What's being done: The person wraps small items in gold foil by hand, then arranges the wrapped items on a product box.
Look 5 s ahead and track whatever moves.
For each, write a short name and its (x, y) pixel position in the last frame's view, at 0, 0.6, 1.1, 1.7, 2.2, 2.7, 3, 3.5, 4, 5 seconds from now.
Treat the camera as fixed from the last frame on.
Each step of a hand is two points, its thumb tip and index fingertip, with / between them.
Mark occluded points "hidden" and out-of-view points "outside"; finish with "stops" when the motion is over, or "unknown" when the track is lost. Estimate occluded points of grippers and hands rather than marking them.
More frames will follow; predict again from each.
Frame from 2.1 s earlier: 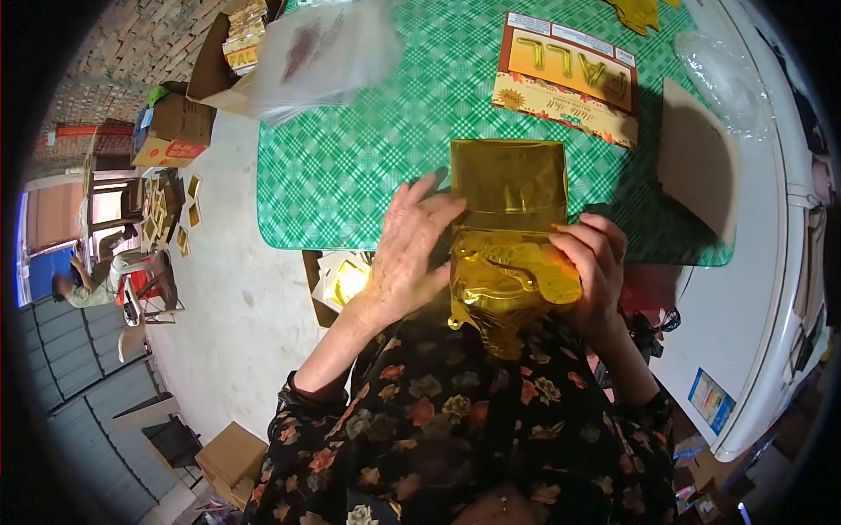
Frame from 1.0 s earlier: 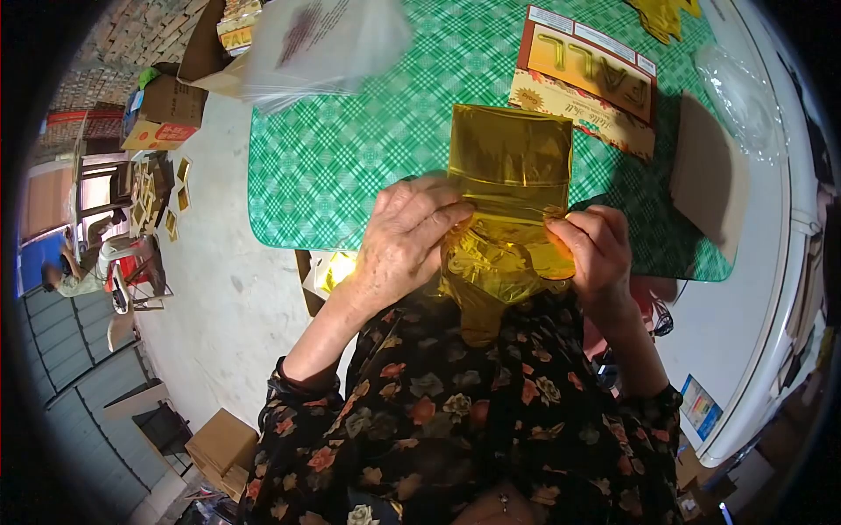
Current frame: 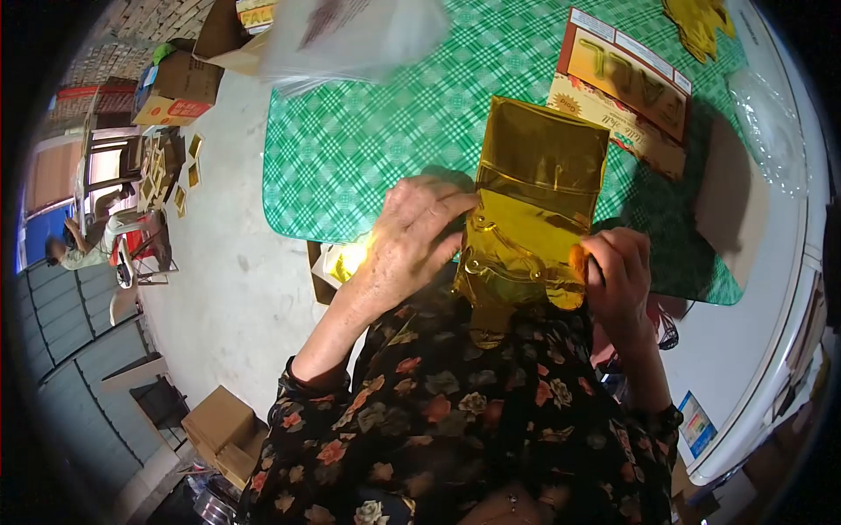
gold foil balloon: (534, 214) (533, 216) (537, 214) (530, 217) (449, 205) (460, 205) (494, 243) (493, 256) (498, 263) (501, 263)
printed FALL packaging card: (622, 92) (622, 92) (624, 91) (619, 71) (600, 164) (678, 212) (542, 133) (522, 144) (521, 150) (526, 142)
left hand: (456, 239)/(473, 200) (463, 226)/(484, 201) (466, 229)/(489, 204) (455, 227)/(483, 206) (376, 226)/(397, 204) (385, 220)/(410, 198) (428, 227)/(452, 206) (431, 228)/(463, 194) (431, 235)/(466, 207) (446, 231)/(457, 202)
right hand: (582, 253)/(586, 242) (576, 262)/(577, 247) (644, 121)/(662, 43) (638, 110)/(660, 78) (598, 253)/(637, 195) (659, 297)/(703, 279) (600, 202)/(609, 158) (568, 222)/(558, 178) (582, 250)/(560, 198) (552, 260)/(557, 236)

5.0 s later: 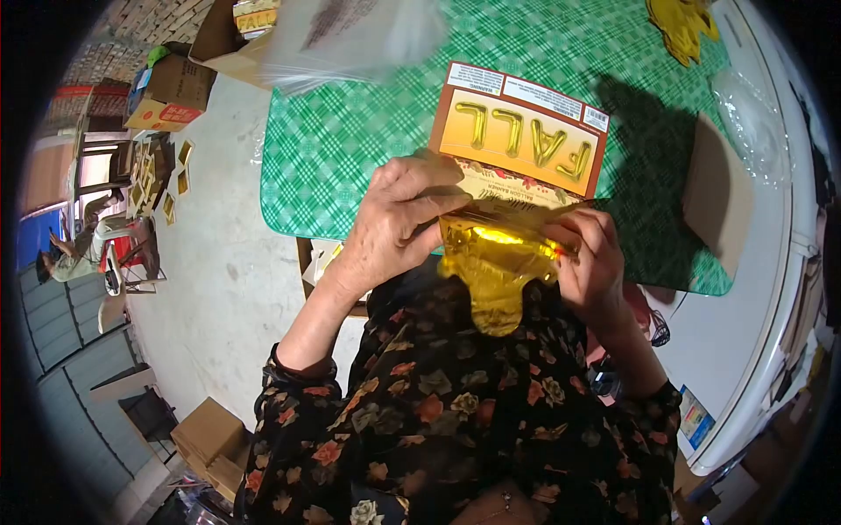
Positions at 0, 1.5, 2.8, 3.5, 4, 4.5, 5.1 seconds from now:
gold foil balloon: (499, 256) (517, 166) (505, 161) (497, 169) (499, 174) (519, 180) (517, 176)
printed FALL packaging card: (520, 142) (514, 133) (509, 129) (502, 129) (505, 130) (512, 133) (522, 140)
left hand: (445, 225)/(457, 198) (516, 252)/(524, 183) (528, 251)/(527, 190) (528, 253)/(520, 193) (529, 254)/(523, 191) (528, 249)/(535, 180) (511, 221)/(524, 152)
right hand: (548, 253)/(552, 229) (547, 211)/(558, 202) (524, 183)/(524, 134) (506, 155)/(510, 144) (511, 146)/(511, 133) (556, 187)/(566, 162) (505, 258)/(541, 183)

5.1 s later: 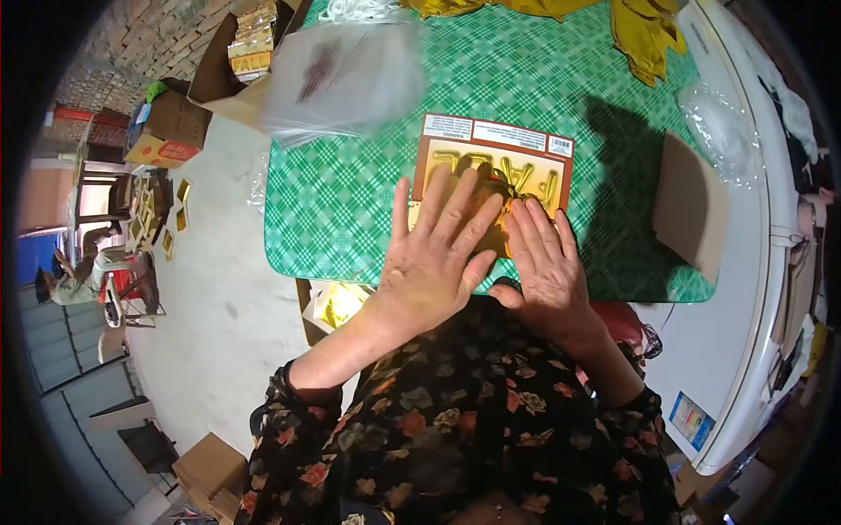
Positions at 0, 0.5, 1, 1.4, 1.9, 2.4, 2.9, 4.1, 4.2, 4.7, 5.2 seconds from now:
printed FALL packaging card: (494, 184) (496, 181) (496, 181) (497, 182) (493, 183) (493, 182) (495, 186) (596, 108) stops
left hand: (488, 257)/(495, 195) (488, 229)/(497, 170) (482, 212)/(476, 190) (493, 191)/(490, 181) (504, 225)/(526, 185) (510, 244)/(517, 184) (510, 254)/(520, 194) (490, 239)/(505, 188) (489, 238)/(503, 185) (432, 151)/(433, 129) (470, 171)/(452, 161)
right hand: (485, 290)/(515, 219) (489, 286)/(516, 218) (492, 291)/(516, 218) (493, 292)/(516, 218) (494, 289)/(515, 219) (494, 288)/(514, 220) (547, 171)/(560, 147) (491, 296)/(504, 234) (486, 301)/(501, 232) (486, 300)/(492, 227) (487, 302)/(489, 229)

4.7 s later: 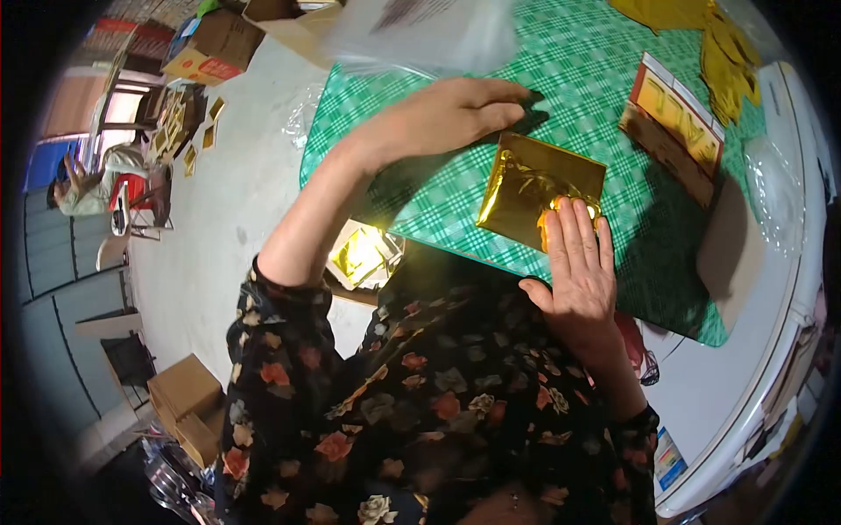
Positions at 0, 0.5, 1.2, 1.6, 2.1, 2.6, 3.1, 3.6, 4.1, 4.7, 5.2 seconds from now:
left hand: (521, 115)/(521, 94) (548, 149)/(529, 133) (530, 191)/(514, 170) (526, 191)/(511, 174) (527, 197)/(514, 176) (527, 196)/(513, 177) (527, 196)/(514, 179) (529, 194)/(518, 171) (526, 201)/(526, 162) (540, 258)/(557, 191) (552, 280)/(537, 185)
right hand: (525, 284)/(554, 212) (524, 286)/(550, 213) (535, 281)/(561, 205) (572, 219)/(587, 157) (577, 217)/(589, 157) (581, 225)/(605, 192) (577, 219)/(600, 204) (567, 204)/(576, 195) (567, 195)/(574, 194) (568, 194)/(570, 188) (567, 192)/(568, 188)

